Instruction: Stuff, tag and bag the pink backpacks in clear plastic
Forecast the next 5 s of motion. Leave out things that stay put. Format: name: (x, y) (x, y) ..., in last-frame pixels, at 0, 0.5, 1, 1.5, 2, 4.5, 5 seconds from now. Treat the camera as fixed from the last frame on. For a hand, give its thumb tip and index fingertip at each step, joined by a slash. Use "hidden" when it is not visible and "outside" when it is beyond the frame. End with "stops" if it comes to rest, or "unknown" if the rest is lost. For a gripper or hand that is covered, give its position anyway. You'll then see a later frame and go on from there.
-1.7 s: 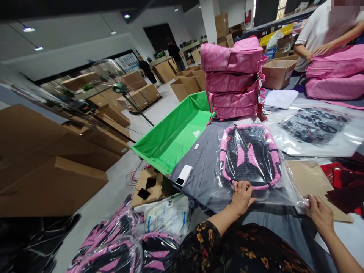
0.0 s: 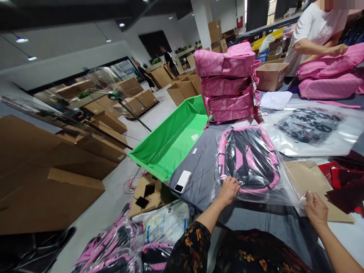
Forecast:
pink and black backpack in clear plastic bag: (249, 161) (247, 162) (240, 160) (239, 160) (248, 162) (237, 160) (246, 165)
left hand: (239, 186)/(239, 188) (240, 185)/(239, 189) (240, 185)/(236, 191) (239, 186)/(235, 191) (240, 185)/(239, 190) (228, 187)/(223, 189) (229, 186)/(228, 188)

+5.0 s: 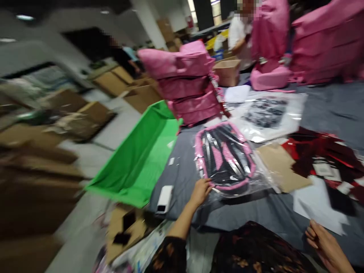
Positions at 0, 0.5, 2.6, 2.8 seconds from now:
pink and black backpack in clear plastic bag: (225, 159) (226, 153) outside outside
right hand: (307, 214)/(310, 227) (217, 184)/(218, 181) (236, 196)/(235, 194) (251, 168)/(249, 169)

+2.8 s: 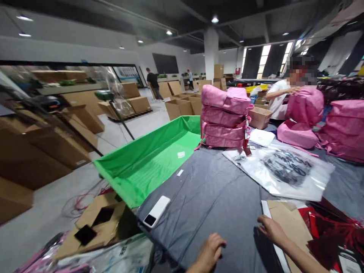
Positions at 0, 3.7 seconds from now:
large clear plastic bags with black print: (284, 167) (223, 220)
right hand: (260, 224)/(258, 224) (252, 257)/(249, 238)

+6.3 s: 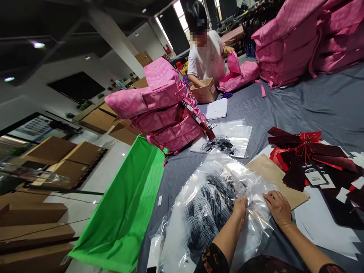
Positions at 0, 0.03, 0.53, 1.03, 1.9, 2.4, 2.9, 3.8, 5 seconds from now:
left hand: (249, 192)/(248, 197) (249, 192)/(248, 197) (241, 188)/(247, 195) (252, 197)/(249, 198) (248, 194)/(250, 199) (247, 204)/(232, 188) (256, 195)/(251, 206) (247, 193)/(248, 203) (249, 195)/(247, 201)
right hand: (266, 195)/(262, 195) (266, 195)/(262, 195) (255, 202)/(256, 209) (253, 208)/(251, 214) (251, 208)/(257, 212) (267, 195)/(262, 193) (256, 208)/(254, 211) (255, 202)/(253, 206) (254, 206)/(249, 208)

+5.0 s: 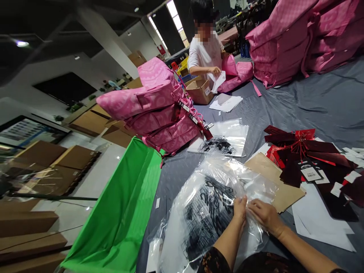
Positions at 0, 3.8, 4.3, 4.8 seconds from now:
right hand: (252, 203)/(247, 205) (249, 210)/(246, 209) (260, 180)/(265, 175) (264, 175)/(265, 174)

